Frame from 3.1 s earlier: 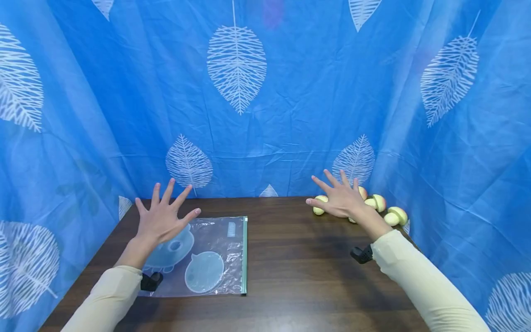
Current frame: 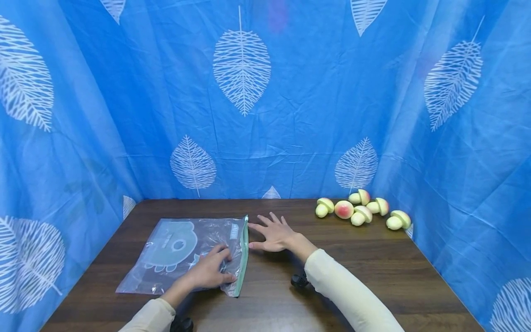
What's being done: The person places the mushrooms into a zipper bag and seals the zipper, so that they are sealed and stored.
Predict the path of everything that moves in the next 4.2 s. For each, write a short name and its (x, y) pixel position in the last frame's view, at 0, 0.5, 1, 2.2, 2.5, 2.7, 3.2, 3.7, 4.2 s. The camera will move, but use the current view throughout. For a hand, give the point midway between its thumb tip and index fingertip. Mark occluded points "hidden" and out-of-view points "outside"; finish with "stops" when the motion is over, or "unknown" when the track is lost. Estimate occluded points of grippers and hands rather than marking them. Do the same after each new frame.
left hand: (236, 273) (235, 273) (230, 270) (230, 263) (236, 266) (235, 268) (228, 260) (231, 260) (225, 260)

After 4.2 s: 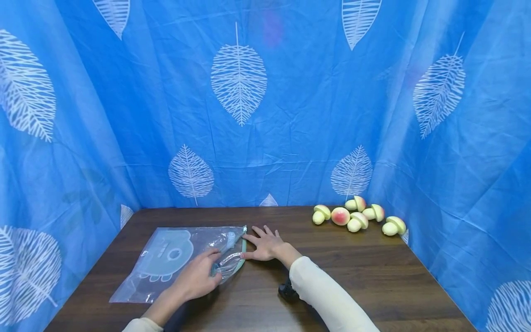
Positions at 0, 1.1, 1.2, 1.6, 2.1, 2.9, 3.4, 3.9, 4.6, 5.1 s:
left hand: (222, 266) (219, 258) (218, 257) (215, 255) (213, 253) (210, 254) stops
right hand: (243, 246) (243, 242) (244, 241) (255, 232) (271, 226) (292, 221) (316, 216) (343, 213) (360, 216) (365, 220)

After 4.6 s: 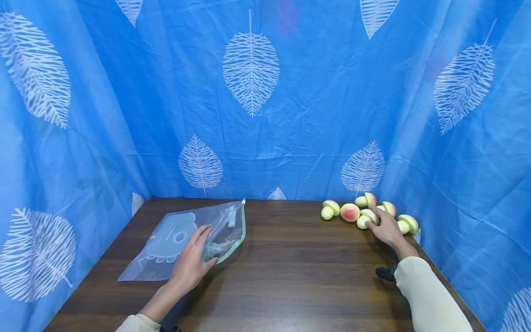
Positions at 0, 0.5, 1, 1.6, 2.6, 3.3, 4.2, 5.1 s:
pale toy mushroom with pink cap: (367, 219) (369, 219) (375, 217) (360, 205) (309, 202) (267, 200) (237, 204) (233, 206)
left hand: (217, 245) (216, 246) (215, 246) (214, 245) (215, 242) (214, 237) (217, 226) (216, 220)
right hand: (371, 214) (376, 218) (382, 215) (367, 204) (314, 201) (273, 198) (241, 200) (242, 199)

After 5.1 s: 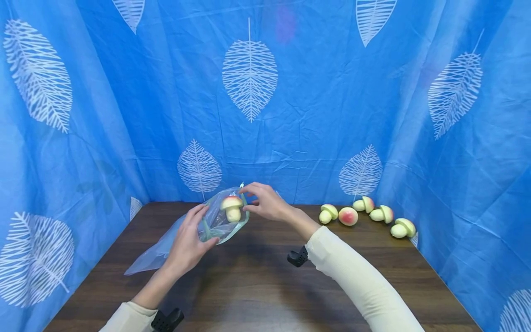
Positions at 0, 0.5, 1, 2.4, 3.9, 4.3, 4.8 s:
pale toy mushroom with pink cap: (232, 208) (225, 210) hidden (163, 241) stops
right hand: (241, 202) (250, 202) (264, 199) (322, 198) (390, 214) (398, 220) (399, 225)

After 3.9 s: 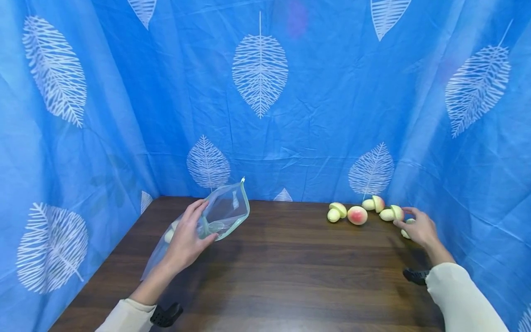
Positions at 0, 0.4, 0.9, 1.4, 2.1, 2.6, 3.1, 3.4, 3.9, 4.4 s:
pale toy mushroom with pink cap: (407, 230) (410, 226) (408, 231) (403, 231) (387, 220) (365, 215) (348, 214) (337, 215) (321, 214) (310, 213)
right hand: (402, 214) (411, 221) (411, 226) (405, 227) (389, 214) (367, 210) (348, 210) (337, 212) (320, 212) (309, 210)

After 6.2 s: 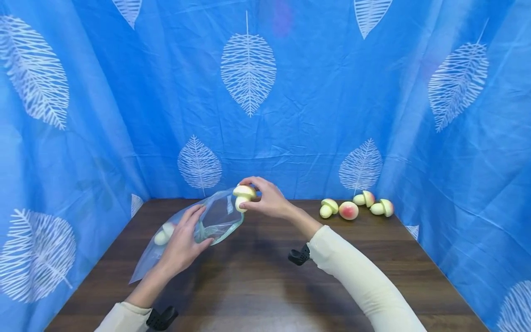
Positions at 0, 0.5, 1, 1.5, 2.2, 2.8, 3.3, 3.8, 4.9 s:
pale toy mushroom with pink cap: (243, 197) (233, 204) (208, 222) hidden hidden hidden hidden hidden hidden
right hand: (239, 196) (228, 204) (226, 205) (233, 206) (260, 200) (286, 195) (311, 189) (341, 187) (383, 205)

